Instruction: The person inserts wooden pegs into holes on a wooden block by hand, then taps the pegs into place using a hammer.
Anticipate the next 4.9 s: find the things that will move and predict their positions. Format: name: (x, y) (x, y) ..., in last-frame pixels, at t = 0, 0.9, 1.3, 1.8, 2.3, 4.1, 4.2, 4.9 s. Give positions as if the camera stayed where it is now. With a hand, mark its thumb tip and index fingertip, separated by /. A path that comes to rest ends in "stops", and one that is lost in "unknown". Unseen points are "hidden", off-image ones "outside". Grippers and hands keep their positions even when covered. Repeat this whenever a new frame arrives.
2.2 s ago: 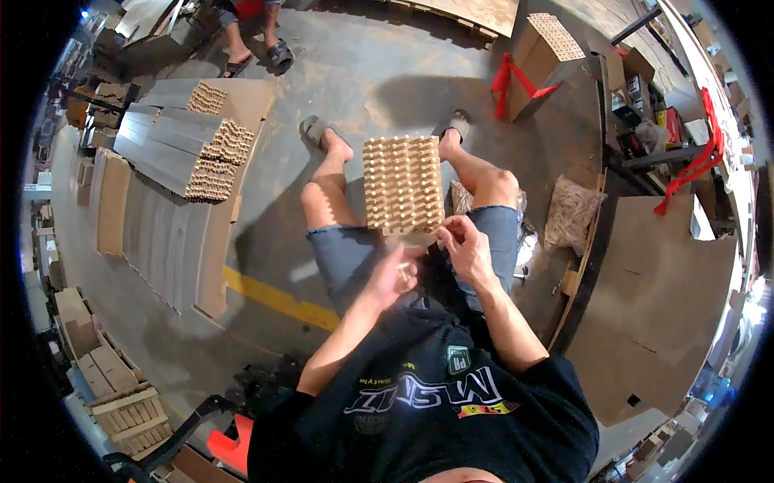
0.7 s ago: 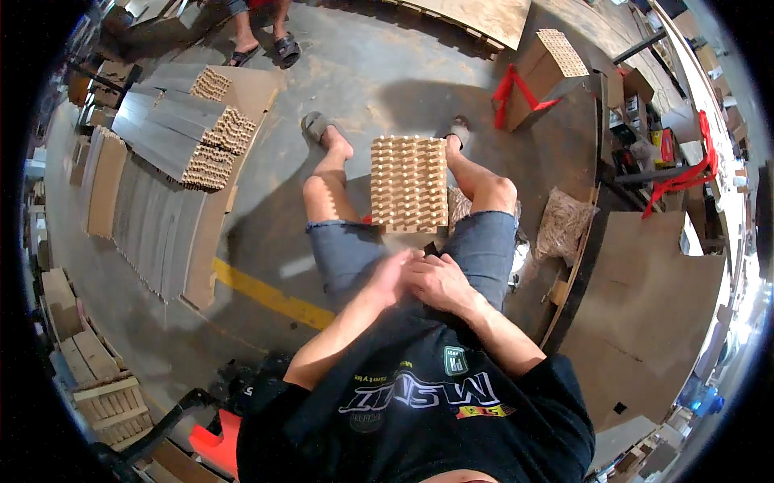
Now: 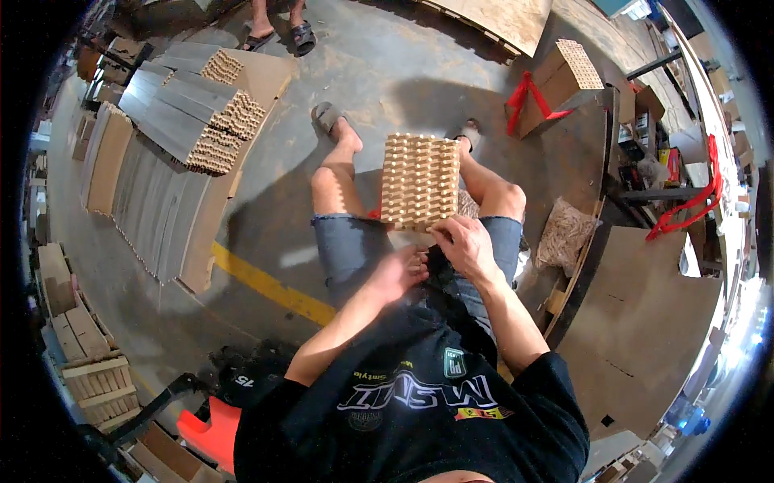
left hand: (413, 243)/(424, 247) (411, 243)/(429, 252) (412, 241)/(425, 252) (413, 241)/(426, 251) (410, 237)/(429, 244) (418, 241)/(435, 242) (426, 240)/(441, 241) (402, 177)/(402, 155)
right hand: (436, 232)/(439, 226) (421, 271)/(418, 259) (424, 251)/(426, 246) (420, 231)/(418, 227) (416, 260)/(414, 250) (444, 245)/(448, 233) (452, 241)/(448, 232) (516, 243)/(511, 240)

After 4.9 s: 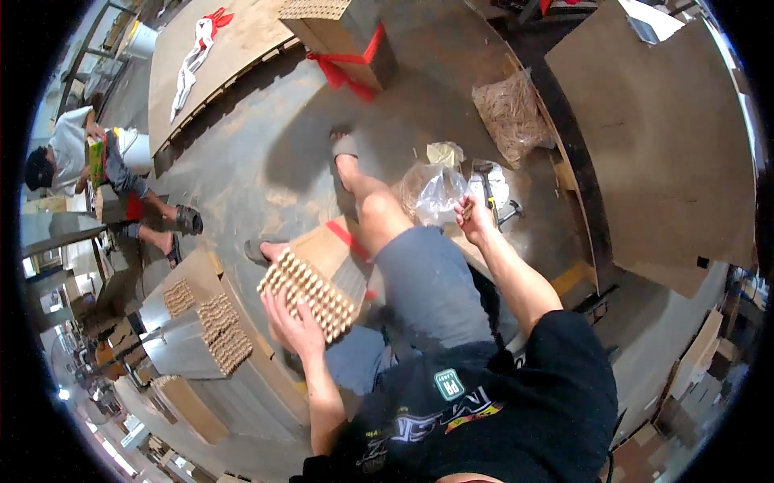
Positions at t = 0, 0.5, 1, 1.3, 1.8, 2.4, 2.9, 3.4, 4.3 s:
bundle of wooden slats with pegs, tied with red strap: (317, 286) (323, 266) (330, 283) (318, 277) (307, 289) (316, 283) stops
hammer: (487, 191) (489, 191) (495, 186) (505, 197) (502, 190) (406, 271) (373, 290) stops
left hand: (298, 301)/(283, 287) (300, 311)/(282, 301) (328, 346)/(300, 330) (312, 332)/(290, 320) (310, 299)/(292, 286) (308, 276)/(275, 268) (308, 278)/(278, 268) (305, 280)/(274, 270) (304, 282)/(275, 273)
right hand: (468, 192)/(461, 193) (492, 193)/(490, 197) (394, 189)/(393, 187) (494, 206)/(505, 208) (494, 197)/(500, 208) (409, 289)/(418, 282) (380, 306)/(390, 295) (370, 310)/(376, 296) (382, 311)/(387, 300)

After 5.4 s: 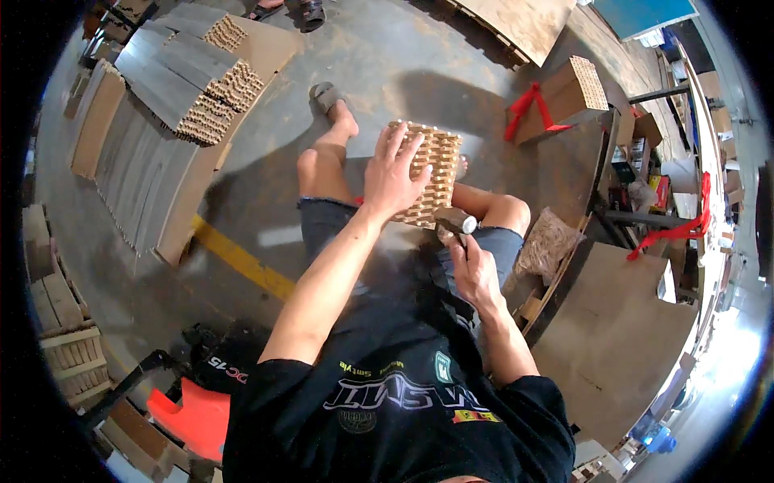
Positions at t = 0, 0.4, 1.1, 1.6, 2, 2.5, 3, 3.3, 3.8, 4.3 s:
bundle of wooden slats with pegs, tied with red strap: (423, 176) (420, 177) (403, 173) (400, 172) (420, 173) stops
hammer: (457, 231) (469, 245) (460, 242) (461, 241) (462, 239) (479, 246) (476, 242) (478, 233) (470, 230) (469, 230)
small wooden peg: hidden hidden hidden hidden (438, 211) (444, 259) (439, 264) (415, 237) (418, 222) hidden
left hand: (427, 168)/(421, 135) (427, 169)/(422, 137) (415, 236)/(418, 222) (416, 229)/(418, 223) (436, 215)/(436, 204) (432, 261)/(434, 250) (429, 268)/(429, 260) (406, 238)/(403, 232) (412, 223)/(412, 214) (421, 227)/(416, 223)
right hand: (453, 243)/(454, 243) (466, 257)/(462, 254) (459, 250)/(454, 257) (458, 249)/(453, 256) (457, 247)/(453, 256) (464, 261)/(464, 253) (454, 261)/(461, 250) (465, 243)/(462, 244) (459, 236)/(458, 245) (459, 233)/(457, 243)

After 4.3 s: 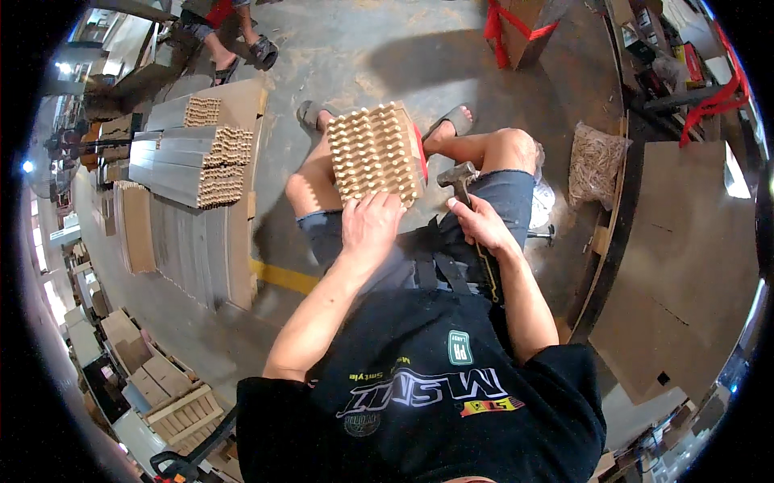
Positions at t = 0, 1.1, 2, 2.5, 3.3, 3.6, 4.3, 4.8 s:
hammer: (462, 191) (459, 187) (463, 185) (463, 187) (466, 182) (464, 180) (470, 187) (436, 202)
left hand: (403, 209)/(395, 208) (399, 203)/(394, 202) (389, 210)/(385, 196) (399, 208)/(398, 201) (404, 219)/(409, 199) (403, 216)/(406, 190) (370, 180)/(350, 156) (372, 178)/(350, 153)
right hand: (449, 199)/(456, 209) (451, 195)/(448, 206) (452, 194)/(456, 205) (452, 195)/(459, 207) (460, 189)/(456, 198) (460, 188)/(456, 195) (463, 196)/(461, 214) (439, 213)/(450, 210)

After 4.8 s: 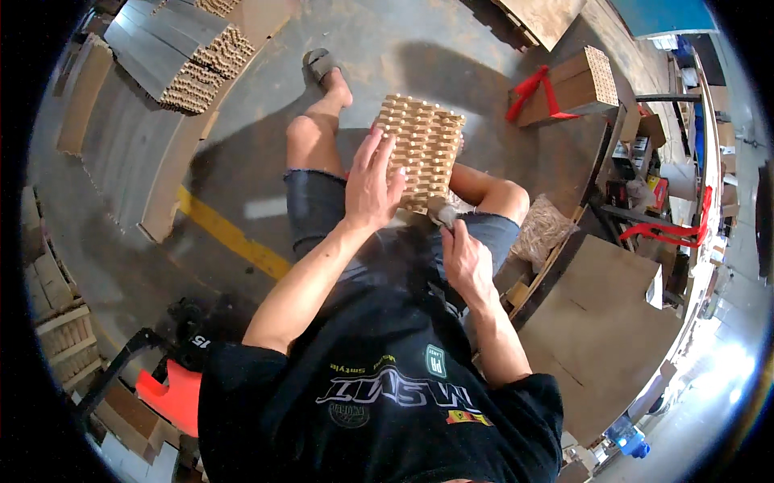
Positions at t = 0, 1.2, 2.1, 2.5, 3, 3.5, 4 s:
bundle of wooden slats with pegs, tied with red strap: (418, 155) (431, 146) (425, 150) (427, 157) (424, 150) (427, 156) (417, 156)
hammer: (446, 219) (453, 204) (449, 197) (456, 198) (478, 197) (488, 209) (453, 195)
left hand: (400, 170)/(391, 135) (420, 149)/(409, 114) (417, 146)/(403, 113) (415, 147)/(408, 114) (414, 140)/(405, 107) (414, 146)/(406, 119) (410, 146)/(404, 114)
right hand: (447, 230)/(454, 230) (446, 220)/(448, 216) (444, 209)/(451, 203) (444, 213)/(453, 211) (477, 211)/(458, 226) (480, 233)/(459, 238) (461, 230)/(468, 197)

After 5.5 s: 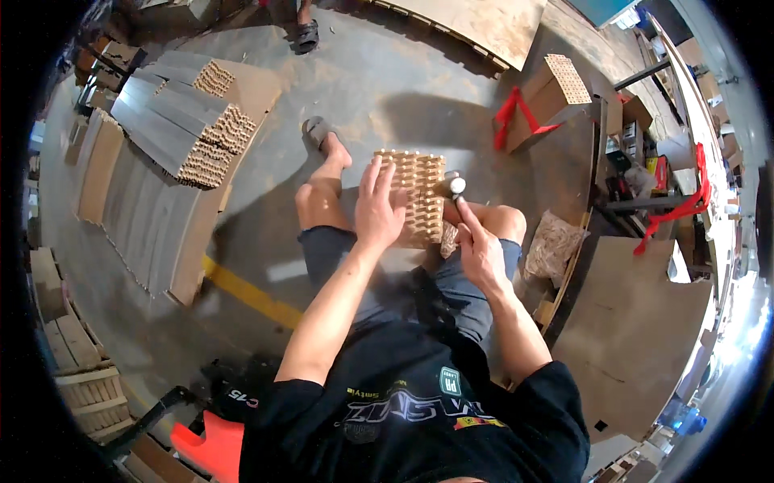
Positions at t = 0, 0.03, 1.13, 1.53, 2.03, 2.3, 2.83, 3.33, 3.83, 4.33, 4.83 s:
hammer: (455, 191) (457, 189) (456, 160) (449, 156) (443, 153) (436, 168) (458, 221) (445, 245) (423, 247) (406, 246) (393, 249)
left hand: (399, 196)/(391, 163) (399, 194)/(391, 163) (401, 189)/(390, 165) (400, 189)/(390, 164) (401, 191)/(392, 164) (399, 190)/(389, 166) (402, 191)/(391, 163) (398, 189)/(390, 162) (393, 186)/(374, 159) (392, 184)/(376, 159) (381, 178)/(377, 160)
right hand: (462, 229)/(462, 200) (462, 227)/(462, 198) (462, 200)/(462, 165) (463, 191)/(459, 162) (457, 189)/(454, 158) (457, 200)/(449, 172) (466, 253)/(464, 225) (453, 275)/(448, 249) (443, 277)/(432, 251) (428, 278)/(418, 253) (427, 282)/(409, 255)

